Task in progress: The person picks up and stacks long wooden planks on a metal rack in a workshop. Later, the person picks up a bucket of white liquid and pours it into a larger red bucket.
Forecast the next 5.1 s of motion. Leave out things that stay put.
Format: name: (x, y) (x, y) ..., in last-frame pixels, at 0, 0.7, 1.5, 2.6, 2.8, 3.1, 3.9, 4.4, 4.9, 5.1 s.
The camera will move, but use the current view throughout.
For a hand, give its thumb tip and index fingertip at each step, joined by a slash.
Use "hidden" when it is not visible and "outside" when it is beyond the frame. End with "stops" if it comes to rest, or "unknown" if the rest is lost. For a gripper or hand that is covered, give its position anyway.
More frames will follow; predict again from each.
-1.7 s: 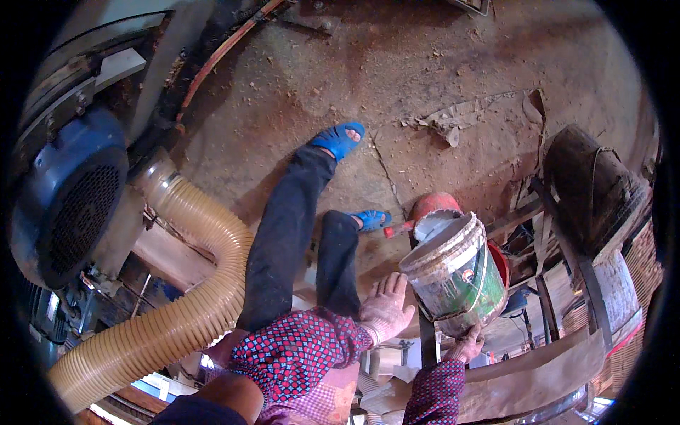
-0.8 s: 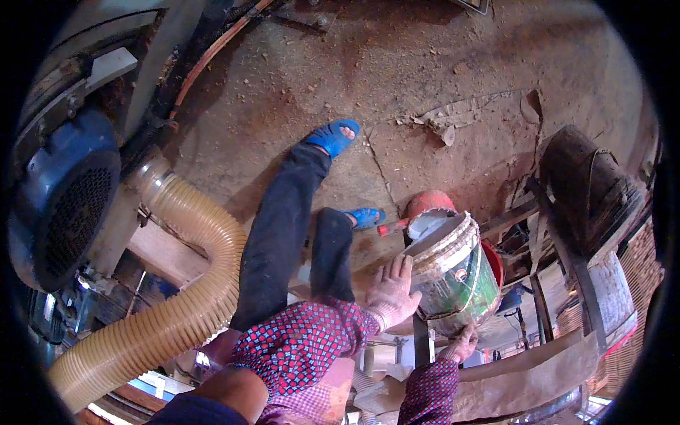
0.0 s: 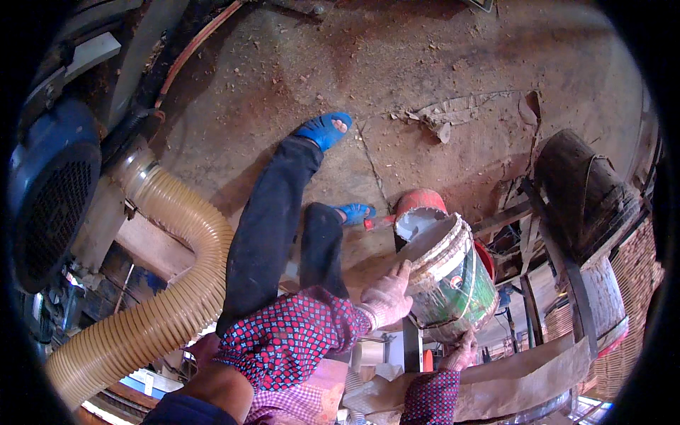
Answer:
green and white glue bucket: (448, 278) (446, 279) (446, 281) (448, 280) (448, 281) (448, 280) (445, 276) (444, 263) stops
left hand: (407, 297)/(403, 262) (410, 293)/(407, 260) (410, 296)/(409, 260) (407, 298)/(406, 262) (407, 297)/(406, 261) (406, 298)/(405, 262) (407, 300)/(408, 266) (405, 304)/(410, 272) (409, 310)/(417, 277) (411, 312)/(418, 279)
right hand: (471, 332)/(467, 330) (466, 332)/(464, 329) (469, 336)/(466, 332) (472, 337)/(468, 334) (471, 337)/(467, 335) (470, 337)/(466, 335) (473, 332)/(470, 328) (473, 316)/(469, 315) (472, 318)/(466, 314) (473, 315)/(465, 311)

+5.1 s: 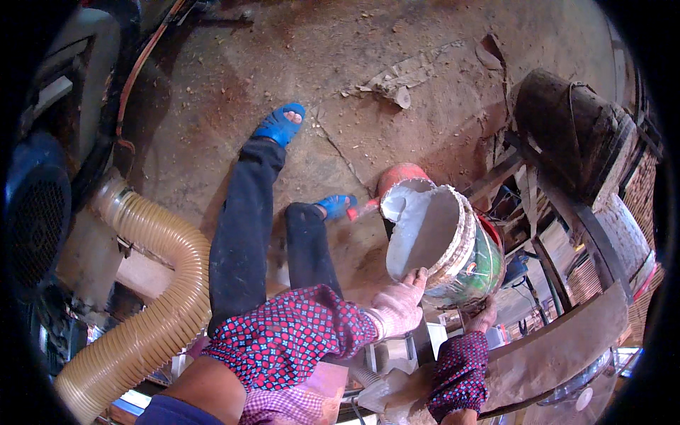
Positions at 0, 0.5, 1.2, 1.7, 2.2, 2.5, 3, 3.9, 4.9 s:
green and white glue bucket: (447, 246) (447, 246) (483, 290) (483, 290) (483, 290) (483, 290) (483, 290) (483, 290) (467, 254)
small glue-covered brush: hidden hidden hidden hidden (577, 374) (584, 386) (571, 401) (560, 302) (398, 215)
left hand: (417, 308)/(419, 268) (419, 310)/(423, 274) (348, 334)/(354, 278) (309, 337)/(310, 272) (355, 367)/(366, 320) (407, 408)/(420, 366) (438, 397)/(460, 331) (515, 381)/(501, 367) (382, 250)/(374, 254)
right hand: (490, 294)/(481, 290) (477, 285)/(474, 283) (567, 395)/(574, 386) (606, 343)/(612, 335) (563, 391)/(561, 383) (561, 404)/(558, 397) (562, 414)/(550, 410) (493, 380)/(491, 351) (450, 279)/(474, 276)

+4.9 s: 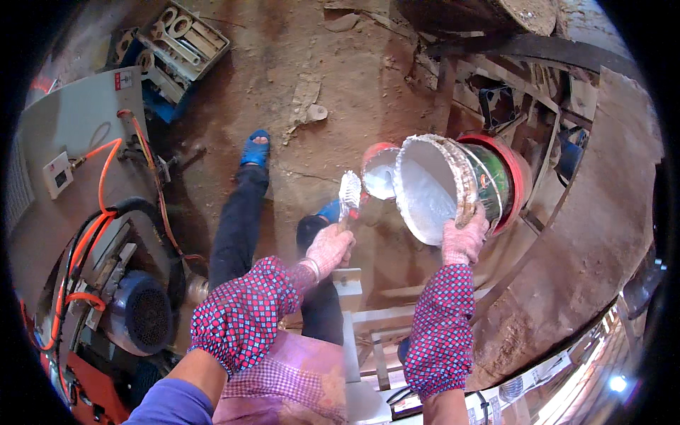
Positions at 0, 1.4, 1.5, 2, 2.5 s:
small glue-covered brush: (348, 202) (399, 148) (396, 150) (389, 194) (370, 208)
left hand: (351, 235)/(351, 241) (384, 168)/(387, 157) (379, 173)/(380, 164) (379, 214)/(378, 209) (362, 233)/(361, 231)
right hand: (451, 222)/(481, 203) (472, 225)/(493, 209) (472, 224)/(493, 206) (475, 223)/(495, 206) (468, 224)/(489, 211)

